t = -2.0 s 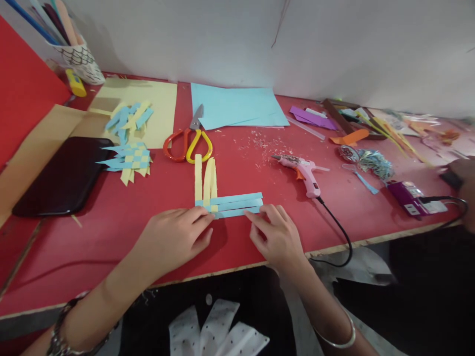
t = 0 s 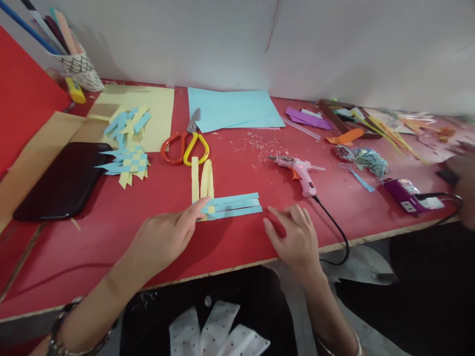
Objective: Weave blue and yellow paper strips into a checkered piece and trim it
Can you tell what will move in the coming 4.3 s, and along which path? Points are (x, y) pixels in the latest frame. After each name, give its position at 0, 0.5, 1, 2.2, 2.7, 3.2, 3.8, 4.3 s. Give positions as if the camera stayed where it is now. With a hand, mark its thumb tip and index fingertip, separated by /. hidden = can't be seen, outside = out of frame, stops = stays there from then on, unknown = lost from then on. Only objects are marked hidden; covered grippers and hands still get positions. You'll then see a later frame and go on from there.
pink hot glue gun: (299, 169) (299, 169) (299, 169) (303, 166) (259, 184) (254, 187) (256, 188) (268, 189)
left hand: (189, 218)/(206, 198) (191, 220)/(205, 204) (206, 214)/(214, 199) (194, 184)/(195, 199) unknown
right hand: (267, 218)/(265, 209) (241, 204)/(237, 193) (241, 190)/(245, 198) (306, 179)/(304, 173) (252, 200)/(266, 184) (252, 201)/(259, 189) (258, 202)/(261, 190) (270, 203)/(273, 192)

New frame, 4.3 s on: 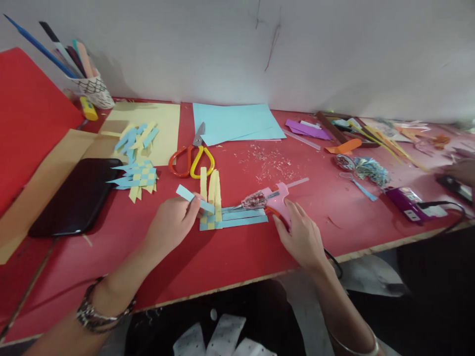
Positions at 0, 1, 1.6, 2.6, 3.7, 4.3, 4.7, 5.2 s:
pink hot glue gun: (272, 201) (302, 199) (294, 173) stops
left hand: (199, 197)/(202, 216) (200, 197)/(204, 215) (202, 197)/(204, 219) (213, 221)/(212, 215) (213, 222)/(209, 221) (211, 218)/(208, 222) (211, 218)/(209, 222) (206, 218)/(206, 223)
right hand: (275, 214)/(277, 203) (308, 216)/(307, 202) (292, 185)/(297, 176) (261, 202)/(254, 190) (267, 205)/(258, 192) (229, 230)/(234, 213) (256, 219)/(256, 210) (224, 235)/(225, 212)

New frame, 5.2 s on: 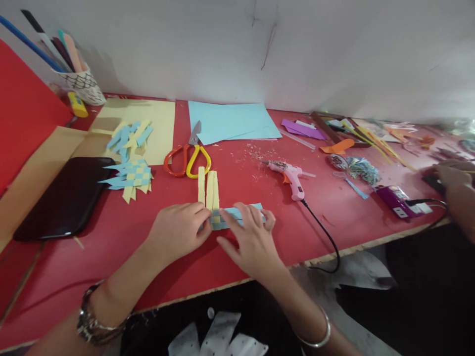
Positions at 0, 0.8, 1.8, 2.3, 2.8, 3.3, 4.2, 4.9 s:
blue and yellow woven paper piece with long strips: (215, 216) (216, 214) (224, 217) (230, 217) (230, 218) (227, 215) (226, 221) (235, 225)
pink hot glue gun: (290, 174) (290, 174) (290, 174) (298, 172) (305, 169) stops
left hand: (203, 218)/(203, 223) (208, 214)/(202, 204) (211, 219)/(198, 207) (226, 223)/(218, 211) (220, 221)/(226, 199) (219, 224)/(223, 204) (217, 225)/(211, 204) (224, 227)/(225, 221)
right hand: (222, 234)/(222, 212) (262, 220)/(262, 204) (301, 199)/(305, 182) (309, 184)/(304, 171) (256, 205)/(252, 188) (235, 219)/(224, 198) (237, 218)/(227, 204) (239, 180)/(228, 171)

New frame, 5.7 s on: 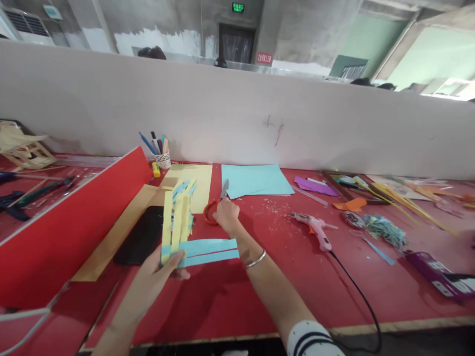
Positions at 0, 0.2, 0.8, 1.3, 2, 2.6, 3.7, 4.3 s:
blue and yellow woven paper piece with long strips: (182, 248) (183, 251) (191, 226) (196, 210) (195, 207) (198, 209) stops
scissors with red and yellow handles: (225, 204) (225, 203) (225, 198) (260, 214) (251, 233) (250, 237) (249, 242) (248, 241)

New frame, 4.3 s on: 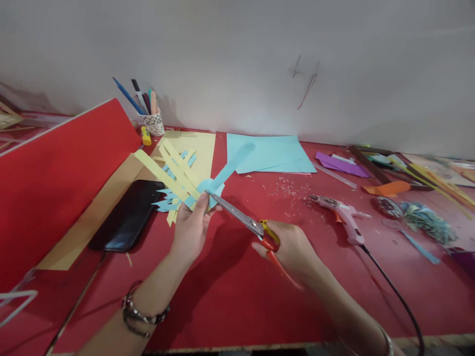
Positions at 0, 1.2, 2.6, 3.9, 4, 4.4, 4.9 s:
scissors with red and yellow handles: (260, 230) (276, 215) (264, 224) stops
left hand: (212, 192)/(208, 192) (209, 188)/(202, 196) (204, 188)/(198, 187) (210, 191)/(203, 184) (211, 191)/(205, 186) stops
right hand: (256, 243)/(269, 245) (267, 219)/(278, 221) (255, 233)/(264, 226) (254, 234)/(263, 227) (253, 236)/(264, 229) (252, 238)/(264, 234) (254, 235)/(265, 236)

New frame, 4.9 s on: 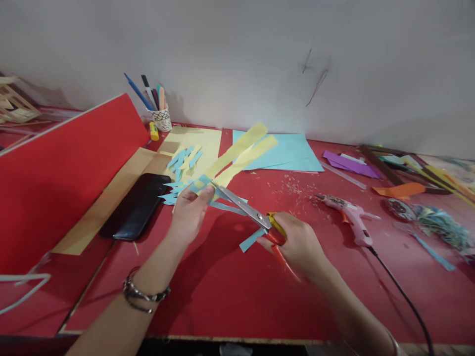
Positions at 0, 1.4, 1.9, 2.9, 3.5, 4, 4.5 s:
blue and yellow woven paper piece with long strips: (203, 184) (237, 221) (257, 231) (216, 179) (199, 170) (205, 174) (205, 175)
scissors with red and yellow handles: (266, 223) (304, 209) (294, 212) (283, 210) (267, 226) (268, 230) (271, 231)
left hand: (217, 185)/(212, 183) (243, 222)/(247, 200) (251, 211)/(248, 195) (216, 183)/(208, 202) (196, 170)/(196, 190) (198, 173)/(197, 191) (202, 175)/(198, 189)
right hand: (257, 231)/(269, 233) (272, 224)/(283, 226) (264, 229)/(277, 225) (267, 224)/(285, 227) (256, 241)/(271, 237) (261, 244)/(280, 243) (263, 245)/(287, 242)

